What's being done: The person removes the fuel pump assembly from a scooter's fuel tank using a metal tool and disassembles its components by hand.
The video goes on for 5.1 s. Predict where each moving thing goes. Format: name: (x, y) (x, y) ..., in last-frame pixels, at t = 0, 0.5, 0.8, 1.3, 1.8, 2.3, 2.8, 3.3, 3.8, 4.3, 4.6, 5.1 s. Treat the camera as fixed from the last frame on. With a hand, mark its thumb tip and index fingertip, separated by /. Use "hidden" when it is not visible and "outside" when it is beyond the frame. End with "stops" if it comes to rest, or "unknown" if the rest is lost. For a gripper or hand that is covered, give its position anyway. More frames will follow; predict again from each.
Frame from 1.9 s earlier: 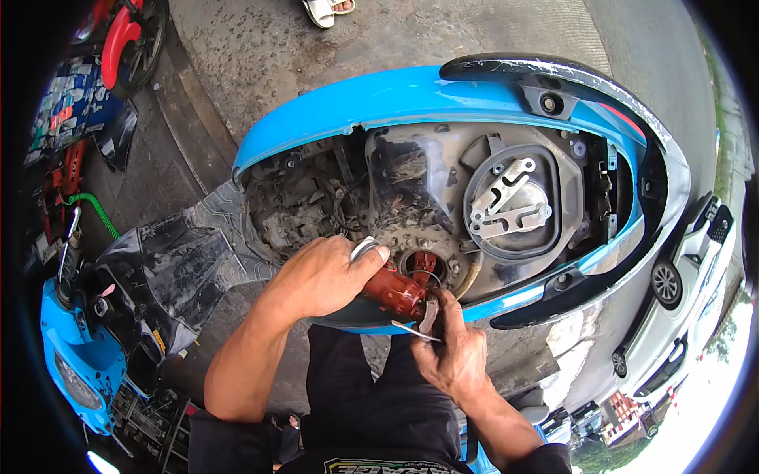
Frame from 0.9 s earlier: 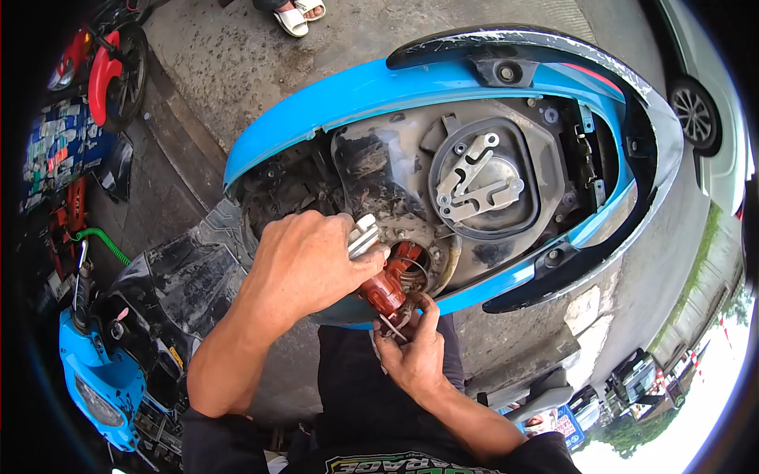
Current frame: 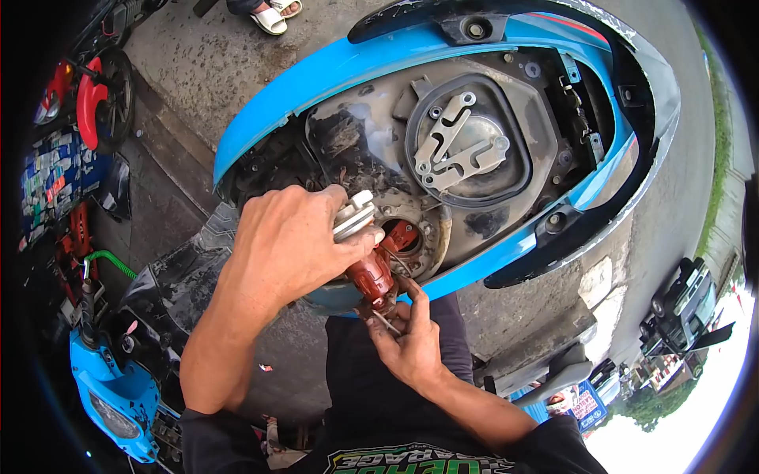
red fuel pump assembly with white cap: (369, 267) (358, 258) (368, 256) (395, 243) (400, 241) (392, 247) (380, 254) (380, 256) (358, 260) (360, 262) (367, 257) (356, 264)
thin metal screwdriver: (389, 325) (486, 324) (469, 305) (409, 273) (410, 275) (407, 276) (411, 282) (449, 281) (407, 289) (389, 282) (391, 276) (383, 263)
brown fuel strainer pad: (382, 309) (368, 308) (365, 312) (398, 303) (403, 302) (394, 305) (396, 314) (389, 307) (380, 313) (399, 319) (401, 315) (397, 305)
left hand: (369, 238)/(332, 216) (332, 309)/(328, 299) (343, 316)/(346, 295) (376, 293)/(382, 290) (383, 297)/(392, 296) (380, 299)/(393, 291) (369, 309)/(375, 279) (336, 302)/(340, 287) (330, 207)/(329, 222) (370, 209)/(345, 243) (388, 207)/(348, 238) (340, 219)/(342, 255)
right hand: (369, 323)/(404, 279) (433, 316)/(439, 297) (417, 313)/(419, 297) (383, 300)/(396, 291) (393, 299)/(404, 297) (378, 301)/(392, 294) (387, 319)/(399, 287) (410, 312)/(414, 286) (359, 326)/(406, 279) (360, 316)/(398, 264) (357, 302)/(402, 259) (379, 306)/(401, 262)

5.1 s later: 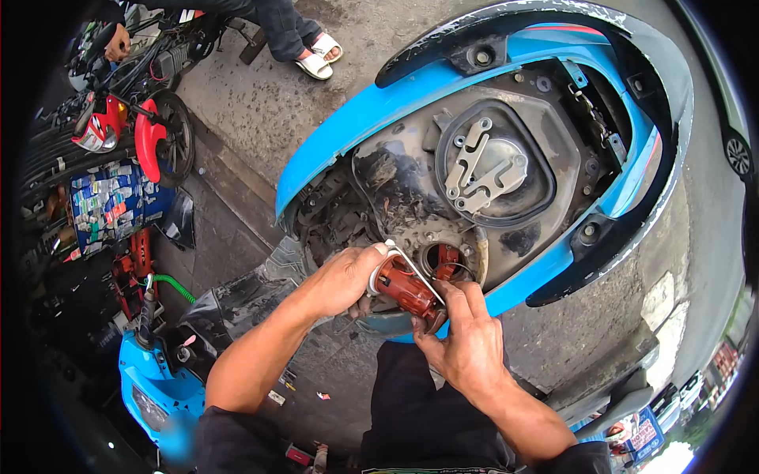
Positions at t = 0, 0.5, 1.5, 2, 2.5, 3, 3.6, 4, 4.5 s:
red fuel pump assembly with white cap: (402, 284) (407, 290) (419, 280) (416, 281) (405, 281) (409, 283) (416, 289) stops
thin metal screwdriver: (427, 283) (432, 278) (439, 282) (447, 278) (462, 273) (457, 269) (452, 264) (463, 264) (483, 279)
brown fuel strainer pad: (438, 321) (443, 321) (419, 324) (419, 324) (409, 326) (412, 324) (414, 323) (425, 323) (421, 325)
left hand: (386, 244)/(392, 278) (390, 253)/(382, 258) (432, 268)/(412, 229) (415, 265)/(400, 222) (392, 290)/(379, 240) (393, 281)/(376, 243) (419, 263)/(383, 246) (426, 253)/(390, 244) (426, 253)/(390, 248)
right hand: (423, 324)/(443, 282) (423, 322)/(440, 281) (383, 316)/(426, 288) (396, 309)/(422, 282) (511, 318)/(504, 287) (458, 279)/(462, 268) (467, 284)/(471, 271) (492, 298)/(489, 284) (516, 340)/(508, 296)

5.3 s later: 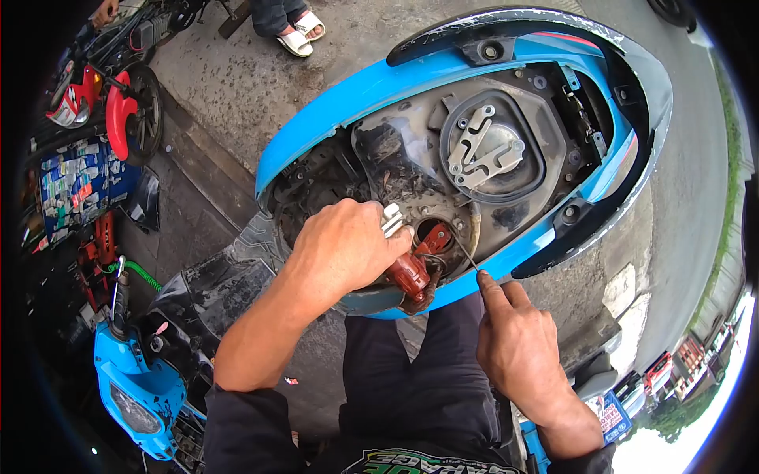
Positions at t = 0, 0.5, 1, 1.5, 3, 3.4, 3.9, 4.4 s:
red fuel pump assembly with white cap: (406, 268) (404, 269) (372, 278) (376, 287) (247, 310) (218, 328) (220, 329) (230, 308)
thin metal screwdriver: (468, 257) (471, 245) (491, 282) (509, 318) (308, 290) (222, 301) (194, 289) (198, 280)
brown fuel strainer pad: (420, 299) (422, 298) (394, 307) (390, 313) (274, 309) (226, 317) (207, 302) (210, 285)
left hand: (405, 235)/(369, 234) (404, 234)/(367, 233) (375, 246)/(343, 249) (373, 290)/(352, 252) (240, 323)/(253, 285) (233, 326)/(236, 297) (222, 337)/(224, 308) (231, 316)/(227, 301)
right hand: (490, 322)/(489, 274) (499, 278)/(503, 264) (508, 277)/(497, 272) (558, 343)/(538, 318) (304, 323)/(299, 311) (223, 332)/(229, 316) (201, 305)/(211, 306) (204, 300)/(206, 295)

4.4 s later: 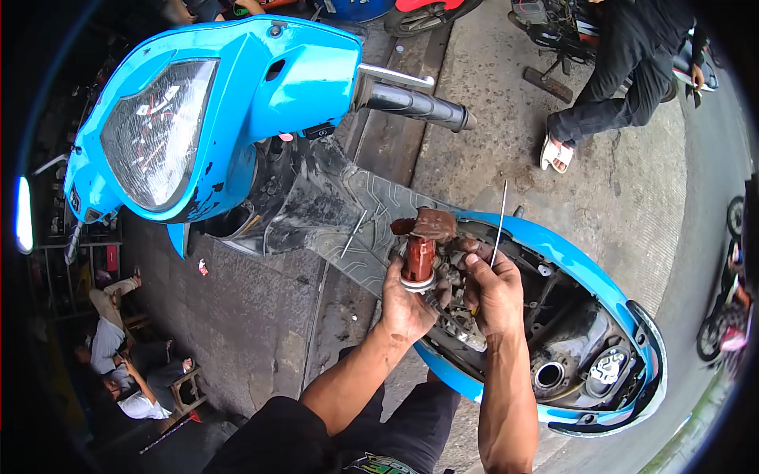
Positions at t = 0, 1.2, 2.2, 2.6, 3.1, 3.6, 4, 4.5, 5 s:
red fuel pump assembly with white cap: (419, 258) (412, 263) (438, 282) (443, 280) (453, 276) (483, 321) (512, 391) (488, 431) (469, 434)
thin metal screwdriver: (497, 243) (438, 236) (476, 254) (485, 253) (495, 271) (509, 324) (511, 417) (498, 457) (491, 472)
brown fuel strainer pad: (434, 224) (425, 236) (452, 250) (459, 248) (475, 257) (502, 334) (509, 421) (481, 451) (457, 470)
left hand: (398, 256)/(435, 257) (389, 252)/(411, 237) (428, 257)/(448, 258) (436, 253)/(449, 254) (448, 253)/(463, 254) (486, 328)/(496, 312) (491, 415)/(511, 395) (468, 438)/(497, 426) (449, 441)/(476, 436)
right hand: (471, 253)/(463, 246) (415, 264)/(424, 240) (440, 271)/(445, 255) (446, 267)/(453, 253) (457, 276)/(464, 261) (496, 369)/(523, 301) (492, 431)/(520, 403) (465, 450)/(479, 446) (467, 468)/(469, 457)

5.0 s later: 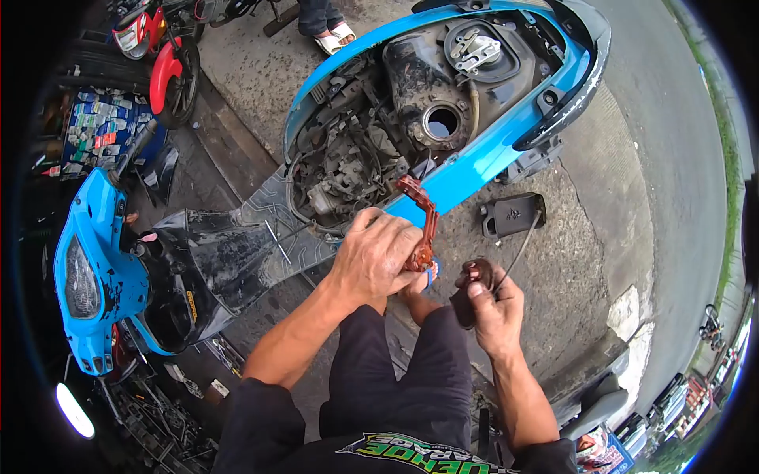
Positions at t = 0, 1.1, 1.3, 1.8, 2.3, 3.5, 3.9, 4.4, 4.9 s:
red fuel pump assembly with white cap: (420, 249) (278, 276) (271, 277) (272, 274) (274, 275) (274, 277) stops
thin metal screwdriver: (515, 258) (365, 310) (349, 312) (349, 304) (355, 306) (363, 314) (361, 308) (359, 298) (356, 288)
brown fuel strainer pad: (470, 296) (334, 318) (318, 317) (314, 313) (317, 315) (332, 316) (309, 276) (292, 245) (292, 245)
left hand: (420, 277)/(421, 241) (300, 287)/(276, 264) (291, 286)/(268, 264) (292, 281)/(268, 260) (293, 281)/(270, 260) (290, 285)/(267, 263) (287, 281)/(266, 266) (284, 285)/(264, 267) (286, 297)/(262, 275)
right hand: (470, 282)/(467, 270) (347, 316)/(348, 305) (330, 318)/(333, 309) (329, 313)/(332, 302) (332, 318)/(336, 303) (347, 321)/(350, 313) (311, 275)/(312, 270) (337, 288)/(336, 287) (333, 298)/(337, 284)

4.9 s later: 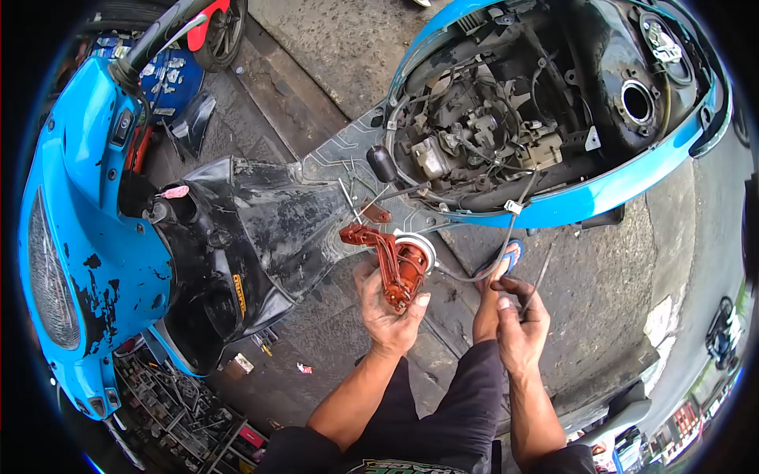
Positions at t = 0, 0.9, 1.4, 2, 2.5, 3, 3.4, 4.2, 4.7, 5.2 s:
red fuel pump assembly with white cap: (403, 270) (449, 287) (491, 294) (509, 287) (514, 289) (516, 289) (512, 294) (526, 282) (529, 283) (469, 279)
thin metal screwdriver: (536, 287) (489, 254) (506, 231) (581, 285) (582, 289) (581, 298) (574, 308) (584, 291) (582, 252) (534, 232)
left hand: (430, 298)/(391, 263) (461, 327)/(431, 276) (426, 264)/(474, 244) (474, 253)/(500, 248) (484, 236)/(517, 247) (495, 227)/(524, 249) (492, 236)/(519, 256) (502, 246)/(523, 235) (479, 251)/(529, 251) (466, 264)/(484, 246)
right hand: (500, 299)/(505, 280) (466, 271)/(457, 267) (501, 285)/(479, 275) (552, 306)/(549, 272) (530, 316)/(544, 291) (524, 323)/(544, 300) (515, 337)/(538, 306) (532, 312)/(554, 281) (552, 284)/(555, 246) (526, 259)/(519, 237)

